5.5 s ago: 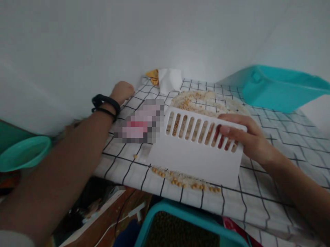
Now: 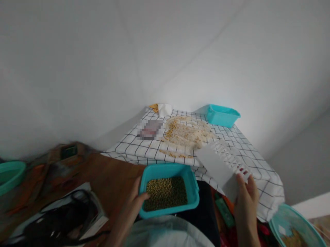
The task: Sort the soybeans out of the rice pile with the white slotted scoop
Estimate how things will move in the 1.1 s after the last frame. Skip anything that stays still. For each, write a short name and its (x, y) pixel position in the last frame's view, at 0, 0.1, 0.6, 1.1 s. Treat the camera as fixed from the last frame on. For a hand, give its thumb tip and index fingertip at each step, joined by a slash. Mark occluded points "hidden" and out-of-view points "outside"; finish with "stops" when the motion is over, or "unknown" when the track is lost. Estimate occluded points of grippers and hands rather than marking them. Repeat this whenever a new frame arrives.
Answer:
white slotted scoop: (224, 167) (221, 169) (217, 169) (216, 168)
left hand: (145, 192)/(143, 176) (146, 191)/(143, 175) (152, 186)/(148, 172) (152, 184)/(149, 170)

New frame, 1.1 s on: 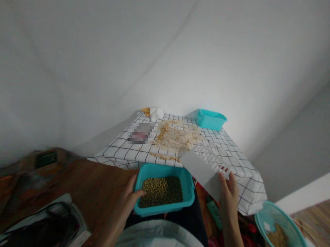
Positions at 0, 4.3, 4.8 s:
white slotted scoop: (205, 169) (195, 166) (194, 163)
teal rectangular tub of beans: (163, 189) hidden (156, 183)
right hand: (220, 173)/(219, 169) (209, 167)/(209, 162) (208, 165)/(209, 159)

